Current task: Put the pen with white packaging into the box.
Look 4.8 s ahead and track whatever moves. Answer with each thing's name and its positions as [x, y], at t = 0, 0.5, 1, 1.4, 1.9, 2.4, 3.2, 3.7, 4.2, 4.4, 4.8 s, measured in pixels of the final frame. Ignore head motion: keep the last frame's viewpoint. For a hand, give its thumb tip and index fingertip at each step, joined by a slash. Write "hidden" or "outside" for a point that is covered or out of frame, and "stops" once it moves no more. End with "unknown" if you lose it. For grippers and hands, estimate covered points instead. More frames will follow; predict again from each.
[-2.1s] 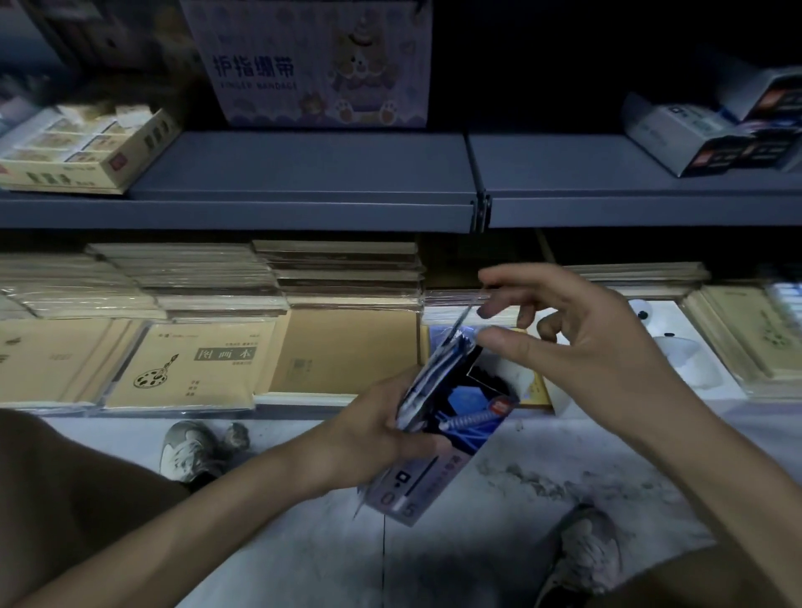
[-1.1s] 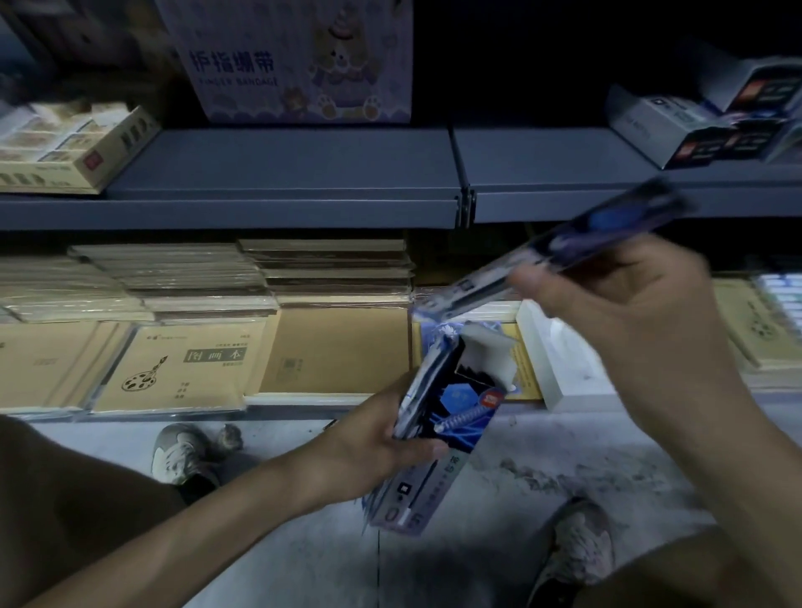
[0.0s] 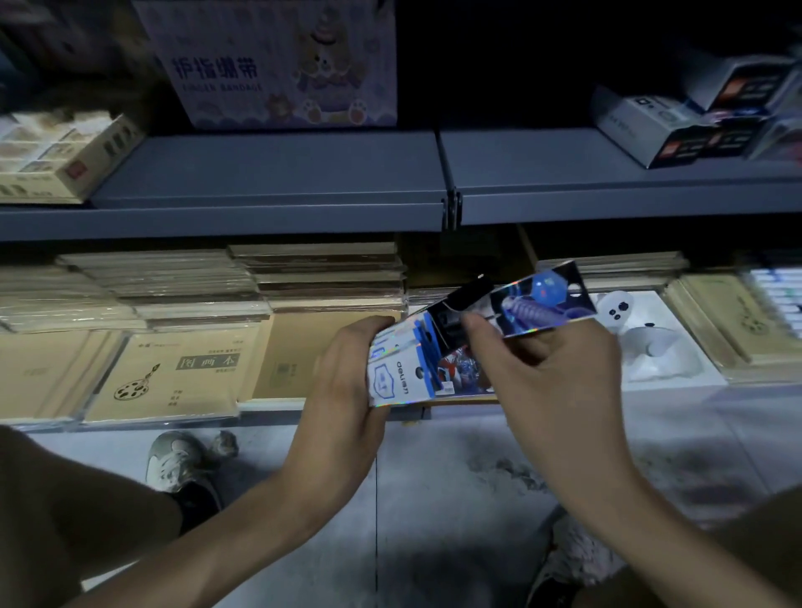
blue and silver pen refill box: [439, 328] [436, 319] [437, 324] [435, 323] [440, 328] [431, 367] [431, 454] [425, 448] [444, 457] [436, 434] [423, 389]
bunch of white and blue refill packets: [400, 364] [399, 356] [400, 360] [395, 357] [402, 360] [392, 355] [418, 410] [409, 407] [408, 418] [401, 408] [381, 373]
white and blue pen refill packet: [508, 308] [456, 313] hidden hidden hidden hidden hidden hidden hidden hidden hidden
white and blue pen refill packet: hidden hidden hidden hidden hidden hidden hidden [439, 364] [439, 365] [454, 334] [602, 265]
left hand: [378, 384]/[390, 326] [383, 378]/[387, 321] [387, 382]/[392, 326] [393, 372]/[400, 326] [400, 378]/[408, 329] [425, 390]/[424, 349] [429, 451]/[440, 407] [423, 456]/[434, 427] [445, 455]/[455, 414] [438, 436]/[448, 384] [415, 402]/[419, 364]
right hand: [470, 315]/[509, 378] [450, 325]/[484, 352] [453, 343]/[437, 352] [439, 370]/[445, 358] [462, 369]/[447, 357] [504, 342]/[478, 311] [458, 369]/[437, 365] [498, 318]/[489, 320] [429, 376]/[443, 372] [447, 339]/[448, 336] [575, 265]/[573, 304]

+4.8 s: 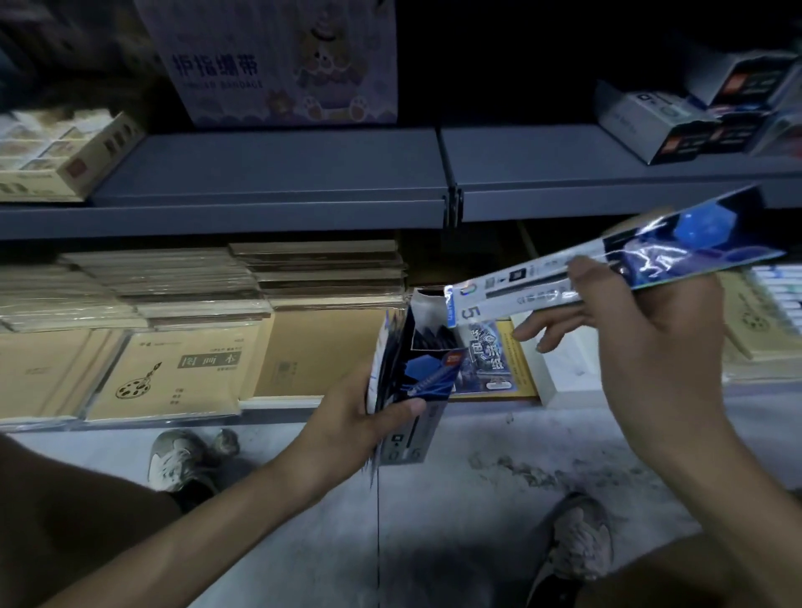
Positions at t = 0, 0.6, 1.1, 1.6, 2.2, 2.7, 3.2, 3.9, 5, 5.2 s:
blue and silver pen refill box: [425, 386] [428, 335] [430, 340] [416, 322] [404, 335] [415, 338] [430, 343] [423, 393] [413, 429] [425, 414]
bunch of white and blue refill packets: [382, 370] [384, 353] [390, 355] [373, 353] [365, 368] [378, 366] [391, 375] [377, 376] [399, 388] [406, 397]
white and blue pen refill packet: [604, 261] [534, 292] [472, 304] [440, 310] hidden hidden hidden hidden hidden hidden
left hand: [416, 399]/[421, 361] [404, 371]/[401, 326] [405, 377]/[403, 334] [385, 362]/[391, 324] [384, 379]/[384, 339] [395, 388]/[397, 344] [397, 388]/[409, 348] [416, 398]/[422, 370] [413, 421]/[416, 388] [405, 425]/[412, 386]
right hand: [577, 261]/[575, 300] [525, 292]/[522, 343] [481, 300]/[494, 312] [445, 320]/[447, 323] [420, 351]/[406, 382] [425, 363]/[404, 366] [418, 391]/[392, 370] [493, 343]/[446, 302] [451, 355]/[430, 347] [433, 379]/[415, 355]

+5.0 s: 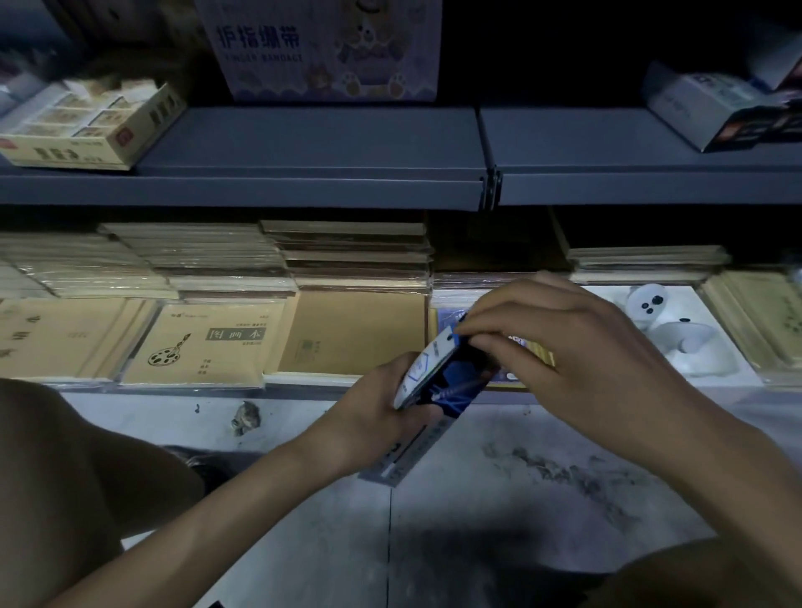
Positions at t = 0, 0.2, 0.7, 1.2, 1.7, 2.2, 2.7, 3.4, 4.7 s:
blue and silver pen refill box: [436, 411] [449, 398] [439, 403] [435, 385] [432, 426] [435, 376] [457, 326] [467, 310] [481, 324]
bunch of white and blue refill packets: [424, 370] [430, 380] [423, 382] [415, 374] [416, 395] [403, 359] [418, 341] [433, 351] [439, 360]
white and blue pen refill packet: hidden hidden hidden hidden [454, 344] [623, 251] [586, 297] [562, 288] hidden
left hand: [437, 404]/[441, 371] [428, 407]/[436, 369] [436, 409]/[434, 379] [422, 396]/[425, 348] [441, 412]/[453, 375] [430, 378]/[435, 351] [431, 362]/[430, 316] [408, 378]/[428, 324] [436, 375]/[446, 319]
right hand: [484, 338]/[462, 329] [463, 361]/[445, 337] [489, 383]/[463, 381] [469, 350]/[447, 350] [450, 354]/[452, 319] [592, 254]/[594, 259] [572, 299]/[565, 285] [551, 288]/[542, 298] [508, 336]/[478, 356]

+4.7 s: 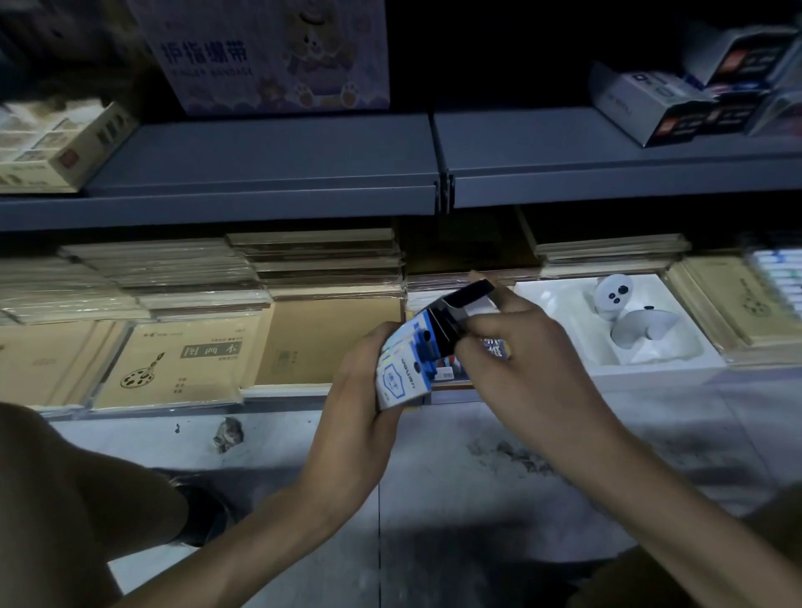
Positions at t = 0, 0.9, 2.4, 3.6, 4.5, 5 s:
blue and silver pen refill box: [444, 326] [433, 377] [424, 453] [417, 314] [424, 304] [437, 310]
bunch of white and blue refill packets: [405, 364] [411, 364] [398, 409] [385, 339] [389, 342] [400, 348]
white and blue pen refill packet: hidden hidden [426, 357] [524, 275] [455, 285] hidden
left hand: [404, 379]/[409, 323] [423, 398]/[421, 361] [436, 432]/[444, 389] [393, 360]/[388, 317] [380, 367]/[384, 314] [385, 374]/[399, 327]
right hand: [465, 336]/[441, 357] [491, 319]/[476, 298] [427, 362]/[431, 358] [527, 278]/[517, 336] [463, 293]/[462, 294] [437, 351]/[412, 330]

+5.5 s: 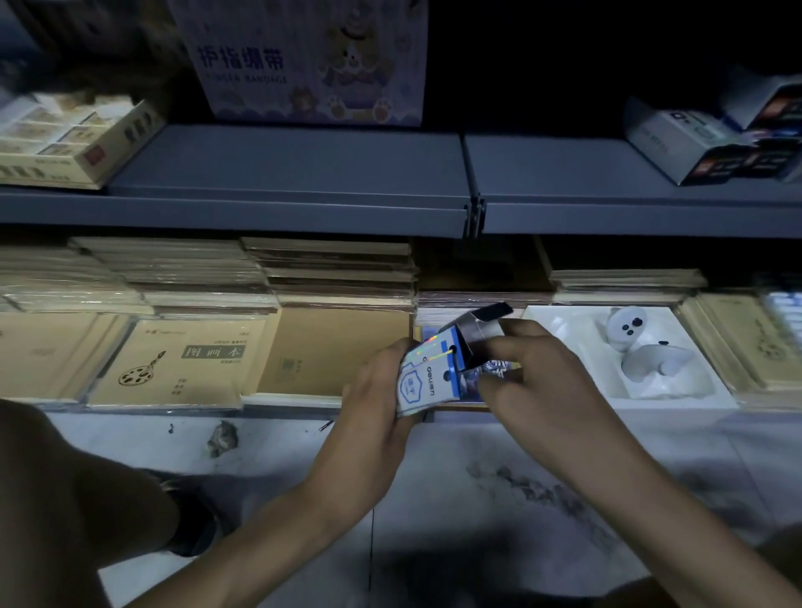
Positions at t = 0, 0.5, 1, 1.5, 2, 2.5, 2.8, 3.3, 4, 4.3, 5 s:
blue and silver pen refill box: [469, 336] [480, 331] [390, 412] [319, 406] [321, 399] [400, 458] [402, 444] [397, 436] [388, 321] [407, 316] [392, 306]
bunch of white and blue refill packets: [429, 372] [437, 365] [383, 362] [305, 370] [312, 358] [360, 421] [363, 406] [362, 404] [357, 354] [373, 370] [364, 356]
white and blue pen refill packet: hidden hidden hidden hidden [289, 332] [363, 347] [385, 322] [480, 225] [504, 295] [483, 294] [408, 297]
left hand: [419, 396]/[425, 348] [429, 389]/[433, 342] [395, 402]/[397, 363] [308, 418]/[305, 384] [318, 406]/[320, 372] [405, 436]/[414, 400] [409, 425]/[415, 373] [399, 413]/[406, 394] [367, 379]/[357, 324] [339, 397]/[356, 329] [358, 388]/[352, 326]
right hand: [480, 377]/[441, 358] [475, 385]/[439, 362] [413, 349]/[370, 313] [309, 355]/[299, 355] [338, 305]/[339, 298] [349, 359]/[360, 331] [369, 339]/[385, 324] [477, 233]/[490, 230] [501, 285]/[511, 338] [463, 293]/[484, 350] [406, 316]/[422, 336]

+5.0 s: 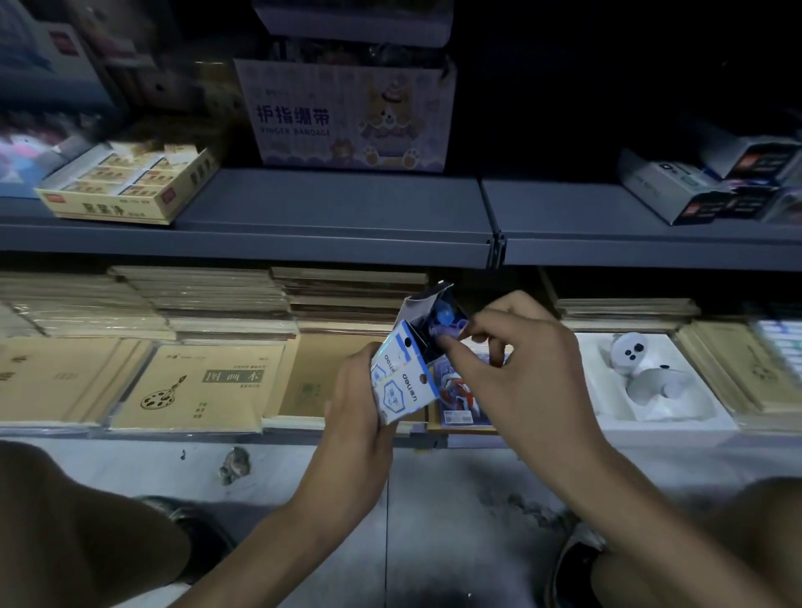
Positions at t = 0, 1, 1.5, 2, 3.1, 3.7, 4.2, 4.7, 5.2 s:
blue and silver pen refill box: [426, 328] [438, 336] [445, 344] [445, 339] [427, 408] [408, 453] [437, 449] [420, 420] [423, 353]
bunch of white and blue refill packets: [401, 374] [413, 381] [417, 390] [414, 383] [411, 383] [407, 369] [407, 411] [384, 396] [395, 366]
white and blue pen refill packet: hidden hidden hidden hidden hidden [424, 382] [442, 375] [555, 284] [542, 316]
left hand: [395, 404]/[392, 346] [393, 414]/[400, 350] [384, 422]/[401, 353] [401, 415]/[412, 352] [412, 419]/[413, 385] [413, 423]/[417, 386] [444, 428]/[447, 392] [421, 405]/[430, 401] [407, 392]/[409, 347]
right hand: [443, 336]/[459, 354] [451, 347]/[451, 342] [453, 364]/[454, 399] [461, 363]/[435, 385] [462, 376]/[440, 382] [423, 402]/[431, 324] [447, 380]/[451, 362] [547, 279]/[553, 337] [529, 317]/[540, 363]

